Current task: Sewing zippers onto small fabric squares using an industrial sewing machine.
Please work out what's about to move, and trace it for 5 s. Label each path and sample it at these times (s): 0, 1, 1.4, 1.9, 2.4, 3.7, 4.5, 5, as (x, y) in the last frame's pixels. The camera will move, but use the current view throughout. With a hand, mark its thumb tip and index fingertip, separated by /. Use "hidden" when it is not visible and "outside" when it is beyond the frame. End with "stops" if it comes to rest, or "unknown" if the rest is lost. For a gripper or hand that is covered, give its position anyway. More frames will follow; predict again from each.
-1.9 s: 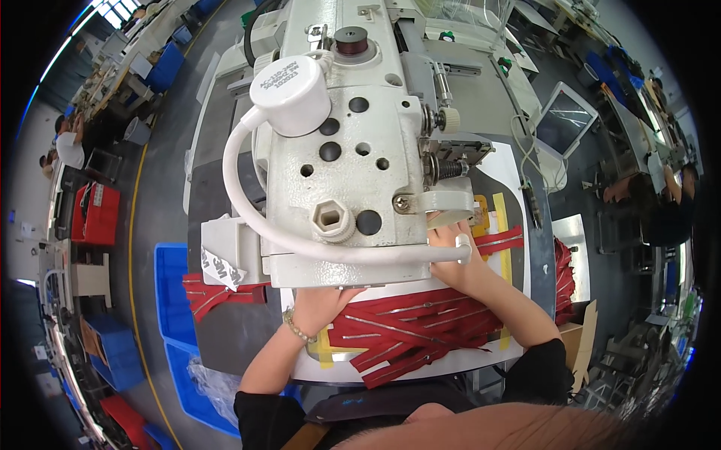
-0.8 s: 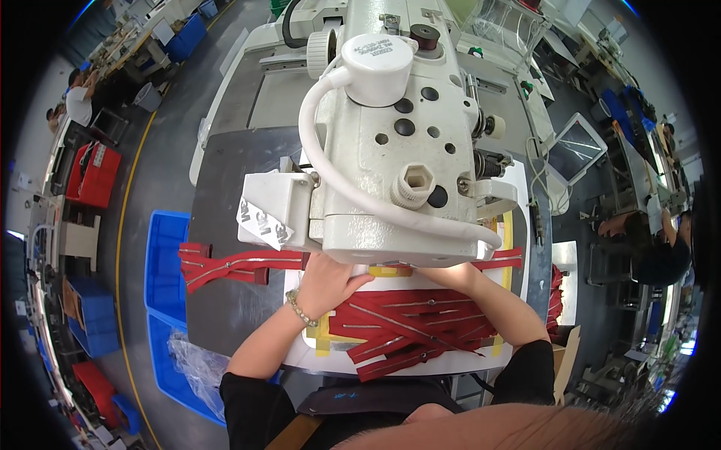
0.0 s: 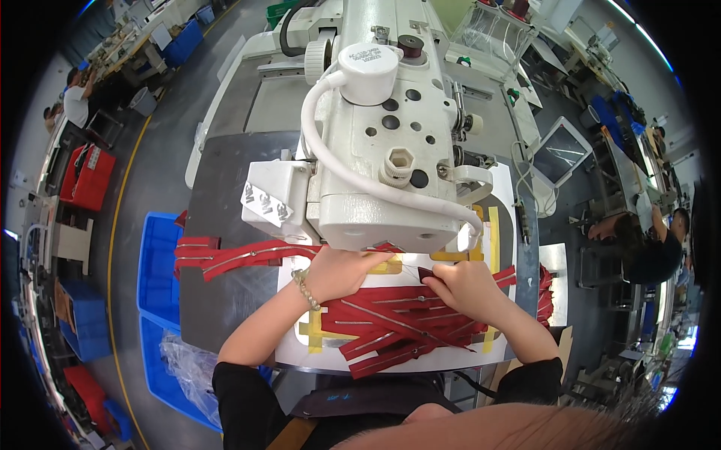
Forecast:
red zipper with silver teeth: (479, 280) (337, 324) (305, 316) (280, 311) stops
red zipper with sewn end tab: (257, 253) (209, 262) stops
left hand: (363, 267)/(382, 255) (345, 280)/(363, 267) (314, 299)/(319, 262) (293, 290)/(285, 255) (390, 346)/(398, 329) (240, 380)/(232, 374) (231, 381)/(226, 382) (194, 419)/(185, 413)
right hand: (427, 283)/(445, 282) (355, 388)/(325, 344) (318, 397)/(296, 357) (364, 397)/(345, 376) (406, 370)/(400, 360) (432, 346)/(423, 335) (436, 341)/(425, 333) (445, 350)/(431, 344)

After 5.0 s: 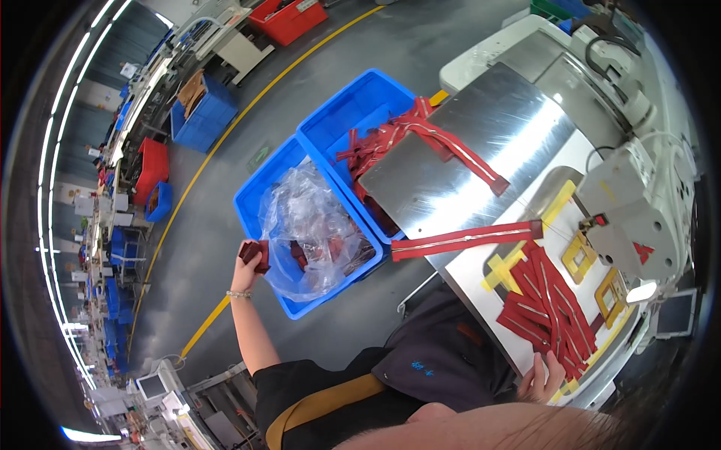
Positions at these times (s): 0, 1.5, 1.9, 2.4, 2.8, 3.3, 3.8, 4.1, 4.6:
bunch of red fabric squares: (256, 255) (554, 299) (567, 299) stops
small dark red fabric square: hidden hidden (537, 333) (527, 340) (548, 311) (548, 306) stops
left hand: (262, 256)/(258, 244) (532, 287)/(551, 273) (536, 330)/(547, 329) (510, 350)/(524, 344) (541, 313)/(541, 307) (543, 304)/(543, 301) (546, 304)/(544, 302) (546, 302)/(544, 302) (552, 310)/(541, 306)
right hand: (537, 369)/(540, 354) (544, 339)/(564, 320) (529, 337)/(532, 334) (537, 336)/(534, 340) (544, 324)/(550, 316) (543, 314)/(549, 316) (540, 316)/(548, 318) (541, 315)/(546, 318) (551, 315)/(550, 321)

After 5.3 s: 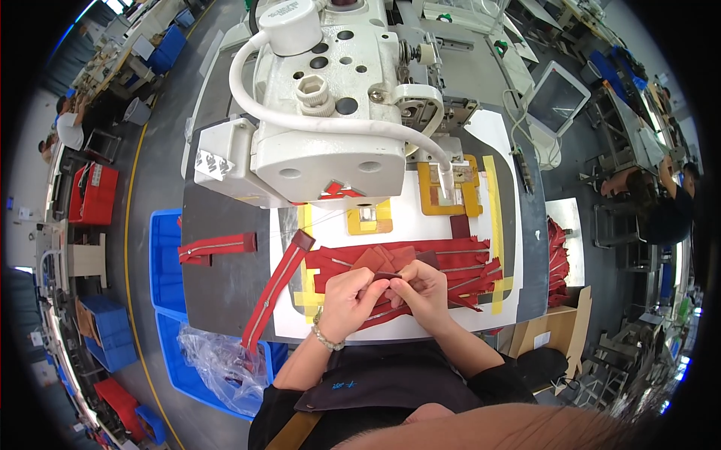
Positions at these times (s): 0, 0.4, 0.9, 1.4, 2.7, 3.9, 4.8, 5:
red zipper with silver teeth: hidden hidden hidden hidden hidden (440, 294) (456, 208) (454, 206)
small dark red fabric square: (386, 276) (374, 240) (369, 213) (371, 215) hidden hidden hidden hidden
left hand: (384, 280)/(364, 291) (369, 258)/(360, 256) (357, 235)/(363, 215) (356, 237)/(363, 216) (347, 245)/(356, 232) (396, 311)/(398, 296) (401, 257)/(392, 222) (395, 257)/(385, 224)
right hand: (394, 281)/(399, 285) (379, 252)/(390, 258) (369, 209)/(376, 218) (377, 215)/(388, 221) (394, 237)/(381, 222) (496, 303)/(485, 291) (525, 216)/(510, 207) (509, 214)/(526, 195)

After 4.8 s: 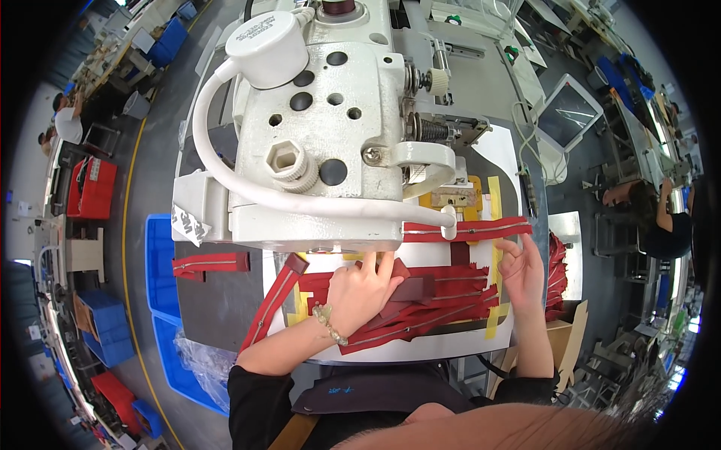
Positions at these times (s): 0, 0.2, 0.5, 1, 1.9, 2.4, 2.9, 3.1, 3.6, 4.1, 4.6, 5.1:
red zipper with silver teeth: (456, 231) (454, 229) (466, 229) (474, 228) hidden hidden (491, 233) (490, 224) (472, 230) (501, 220) (500, 224) (500, 228)
left hand: (397, 279)/(389, 244) (391, 279)/(382, 246) (387, 286)/(391, 264) (384, 292)/(387, 268) (392, 299)/(389, 267) (392, 299)/(394, 273) (383, 298)/(384, 267) (385, 301)/(393, 267) (387, 297)/(392, 267) (395, 299)/(392, 266) (391, 299)/(391, 269) (393, 303)/(392, 274)
right hand: (527, 241)/(512, 230) (511, 242)/(530, 222) (403, 212)/(401, 195) (421, 262)/(406, 244) (428, 268)/(417, 252) (425, 265)/(413, 249) (415, 262)/(403, 245) (381, 254)/(380, 237) (381, 253)/(374, 232) (429, 257)/(420, 248) (426, 264)/(413, 251) (423, 267)/(413, 253)

